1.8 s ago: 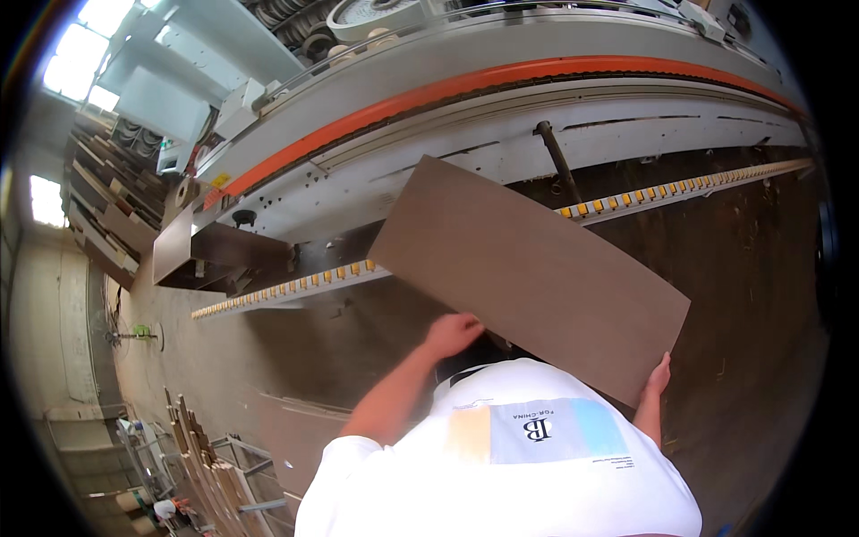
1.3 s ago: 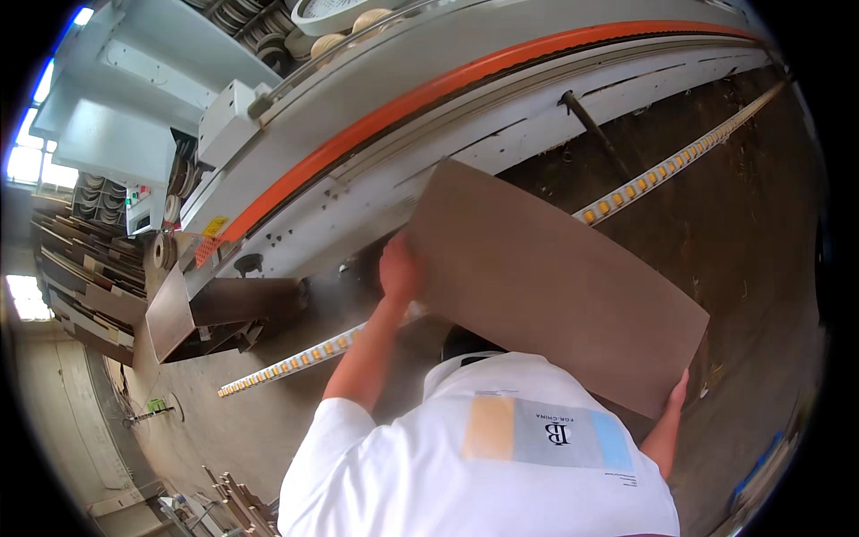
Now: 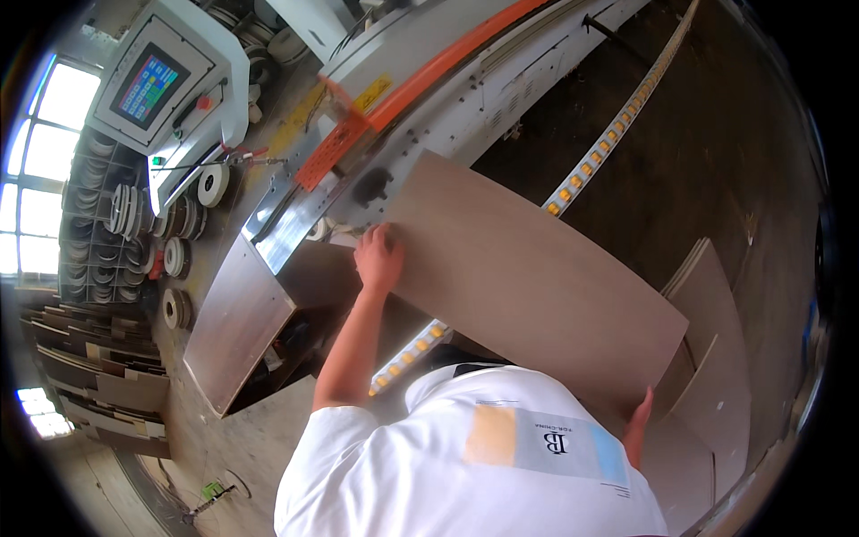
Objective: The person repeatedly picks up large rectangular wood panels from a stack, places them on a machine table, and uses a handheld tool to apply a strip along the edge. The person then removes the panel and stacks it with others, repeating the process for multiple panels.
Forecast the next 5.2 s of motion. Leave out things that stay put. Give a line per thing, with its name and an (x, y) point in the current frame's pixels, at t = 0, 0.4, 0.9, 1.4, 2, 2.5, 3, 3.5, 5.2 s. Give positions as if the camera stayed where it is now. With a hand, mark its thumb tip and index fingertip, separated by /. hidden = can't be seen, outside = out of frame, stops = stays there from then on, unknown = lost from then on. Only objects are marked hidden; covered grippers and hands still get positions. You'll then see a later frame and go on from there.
long narrow brown wood panel: (530, 282) (378, 339) (348, 386) (327, 350) (340, 326) (319, 371) (346, 441) (350, 443) (326, 418)
metal air blow gun with hose: (242, 160) (242, 160) (242, 160) (242, 160) (213, 179) (235, 279) (363, 419) (267, 356) (301, 357)
left hand: (398, 243)/(385, 223) (315, 261)/(307, 246) (303, 295)/(297, 279) (272, 216)/(270, 210) (226, 176)/(226, 172) (240, 283)/(234, 275) (353, 416)/(351, 403) (273, 359)/(271, 358) (304, 362)/(302, 363)
right hand: (651, 386)/(640, 379) (571, 430)/(564, 421) (481, 460)/(495, 457) (478, 462)/(484, 457) (481, 468)/(480, 465) (484, 464)/(486, 454) (487, 464)/(477, 452) (490, 458)/(478, 450) (490, 460)/(490, 453)

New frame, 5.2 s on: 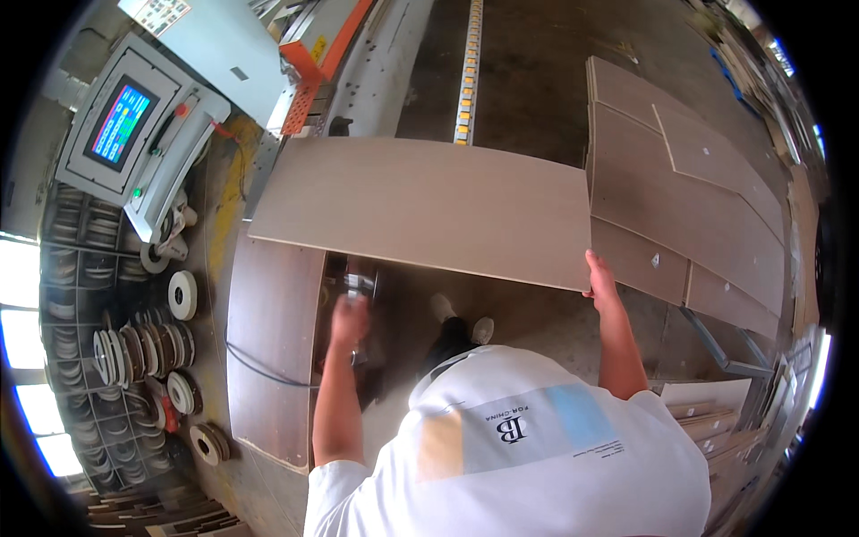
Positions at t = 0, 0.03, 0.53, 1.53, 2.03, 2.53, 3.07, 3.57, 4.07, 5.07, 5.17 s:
long narrow brown wood panel: (429, 205) (429, 206) (428, 211) (431, 161) (449, 111) outside stops
metal air blow gun with hose: (357, 287) (375, 290) (359, 305) (362, 195) (405, 164) (460, 214) (428, 211) (217, 161) (210, 147) hidden hidden
left hand: (363, 301)/(361, 306) (380, 304)/(376, 307) (373, 318)/(372, 320) (380, 199)/(373, 192) (417, 172)/(411, 175) (463, 226)/(441, 224) (426, 223)/(412, 211) (223, 158)/(217, 160) (241, 152)/(239, 146) (544, 150)/(543, 154) (556, 145)/(553, 150)
right hand: (591, 251)/(585, 259) (591, 250)/(585, 259) (580, 266)/(571, 278) (566, 211)/(574, 216) (564, 159)/(569, 169) (603, 258)/(597, 263) (572, 302)/(566, 306) (561, 314)/(560, 312) (575, 324)/(571, 325) (607, 257)/(601, 261) (611, 249)/(604, 254)

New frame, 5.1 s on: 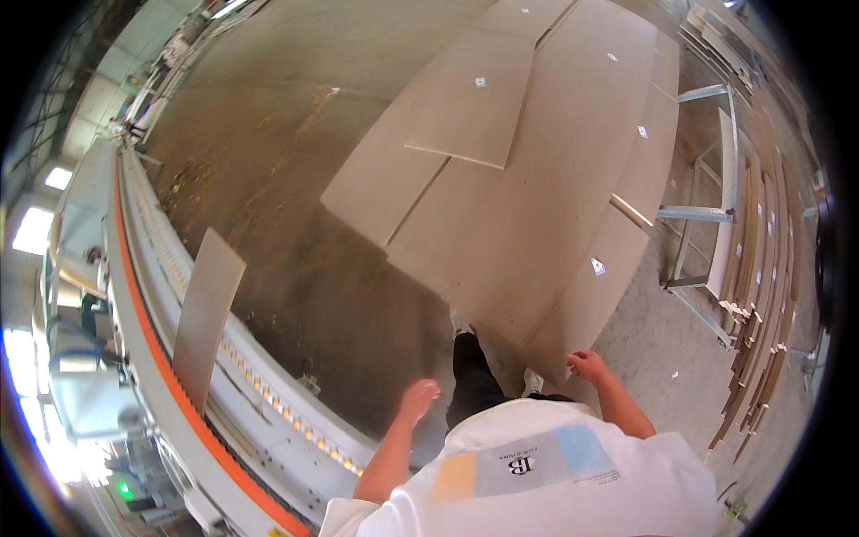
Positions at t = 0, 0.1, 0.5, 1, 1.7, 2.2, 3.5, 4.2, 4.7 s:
shorter wide brown wood panel: (475, 97) (475, 97) (475, 97) (478, 106) (508, 217) (558, 239) (516, 360) (498, 465) (456, 514)
left hand: (434, 388)/(436, 384) (430, 359)/(433, 359) (410, 191)/(406, 185) (424, 170)/(421, 160) (466, 350)/(459, 326) (534, 383)/(536, 359) (505, 402)/(505, 398) (543, 506)/(537, 493) outside
right hand: (570, 357)/(569, 359) (564, 346)/(563, 349) (517, 199)/(530, 204) (518, 168)/(530, 176) (561, 314)/(572, 319) (630, 346)/(639, 341) (636, 376)/(645, 372) (625, 355)/(620, 357) (566, 423)/(562, 417)

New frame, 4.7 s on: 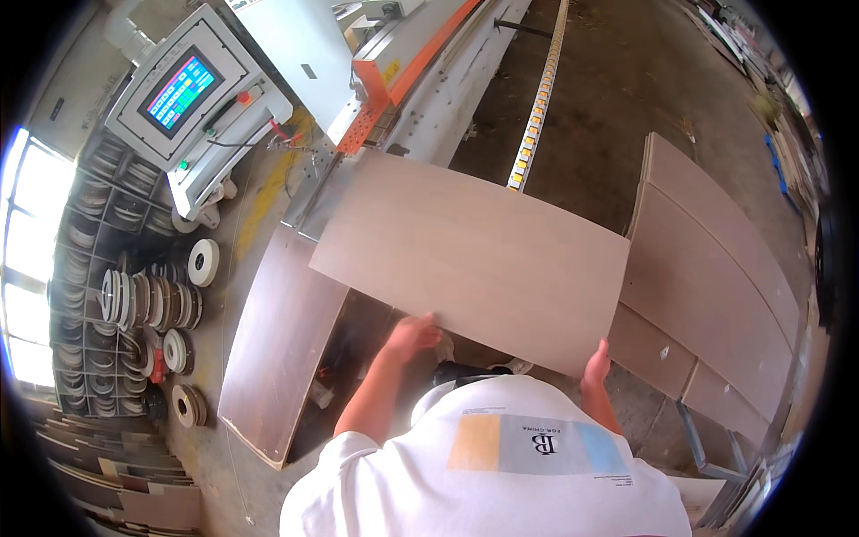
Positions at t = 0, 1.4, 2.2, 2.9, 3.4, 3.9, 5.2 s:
shorter wide brown wood panel: (476, 258) (457, 245) (474, 248) (471, 252) (469, 250) (463, 256) (462, 251)
metal air blow gun with hose: (268, 142) (258, 221) (472, 352) (397, 379) (409, 415) (308, 381) (433, 380)
left hand: (429, 314)/(435, 325) (258, 237)/(250, 228) (452, 354)/(444, 345) (381, 390)/(377, 378) (394, 422)/(386, 410) (317, 388)/(312, 390) (420, 387)/(420, 375)
right hand: (605, 338)/(592, 340) (590, 340)/(591, 342) (585, 344)/(572, 345) (587, 336)/(575, 342) (579, 336)/(567, 346) (580, 335)/(572, 346) (588, 332)/(574, 342)

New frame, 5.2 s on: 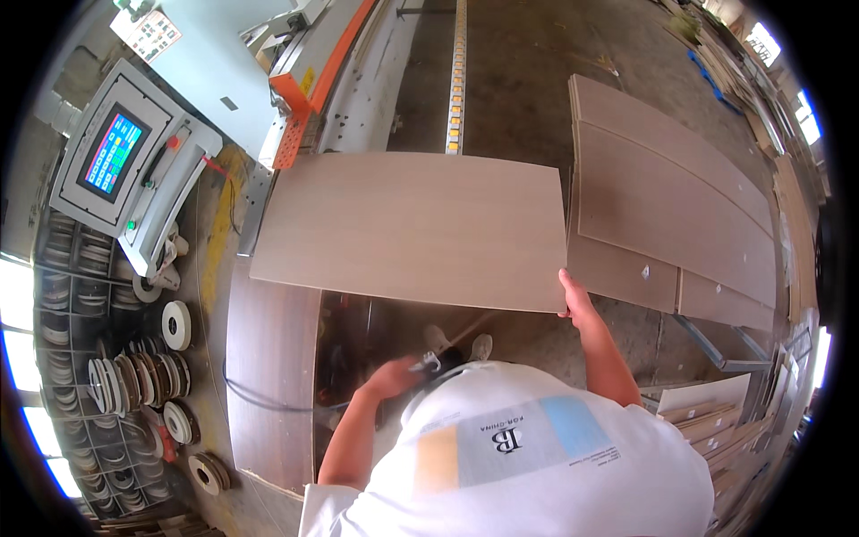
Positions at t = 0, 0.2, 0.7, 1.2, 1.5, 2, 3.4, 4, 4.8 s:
shorter wide brown wood panel: (416, 228) (414, 230) (400, 229) (403, 194) (418, 163) outside stops
metal air blow gun with hose: (429, 362) (407, 372) (338, 301) (346, 247) (355, 201) (464, 254) (607, 296) (639, 312) (572, 283)
left hand: (420, 374)/(415, 364) (404, 384)/(402, 376) (367, 306)/(358, 295) (371, 261)/(362, 251) (376, 224)/(367, 217) (455, 278)/(433, 276) (584, 300)/(568, 304) (619, 316)/(603, 320) (552, 287)/(537, 297)
right hand: (563, 268)/(553, 283) (556, 273)/(548, 289) (531, 287)/(537, 289) (529, 244)/(537, 245) (526, 209)/(534, 217) (577, 250)/(570, 264) (565, 374)/(557, 379) (585, 387)/(577, 389) (584, 385)/(576, 388)

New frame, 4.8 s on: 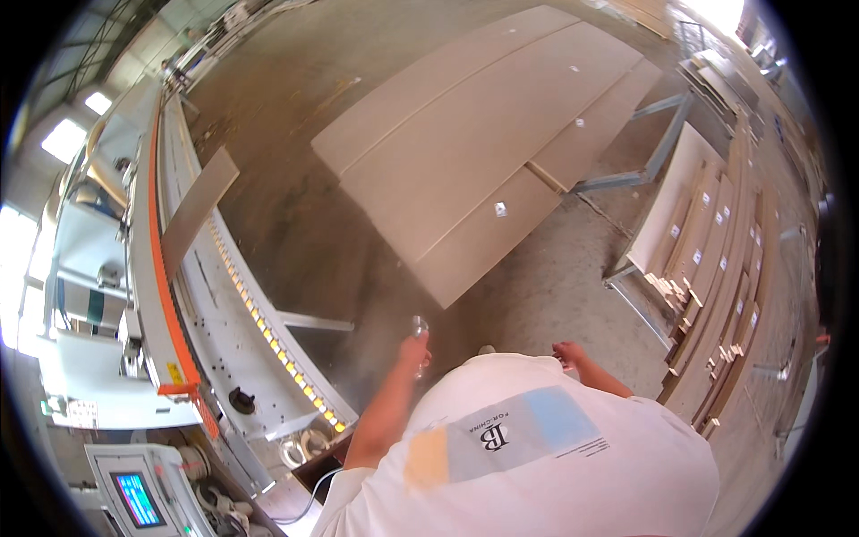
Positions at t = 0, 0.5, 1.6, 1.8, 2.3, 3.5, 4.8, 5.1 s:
metal air blow gun with hose: (420, 330) (400, 399) (190, 496) (193, 469) (196, 469) (196, 469) hidden hidden
very large brown wood panel: (490, 134) (490, 134) (490, 134) (490, 134) (490, 134) (490, 134) (490, 134) (465, 151)
left hand: (426, 334)/(427, 350) (408, 404)/(408, 417) (206, 484)/(207, 487) (203, 456)/(210, 459) (305, 399)/(320, 396) (343, 389)/(360, 391) (349, 185)/(344, 192) (343, 180)/(342, 192)
right hand: (551, 344)/(550, 350) (518, 325)/(519, 333) (436, 358)/(443, 360) (444, 358)/(452, 362) (508, 383)/(507, 375) (510, 297)/(512, 305) (442, 281)/(451, 290) (441, 243)/(442, 264)

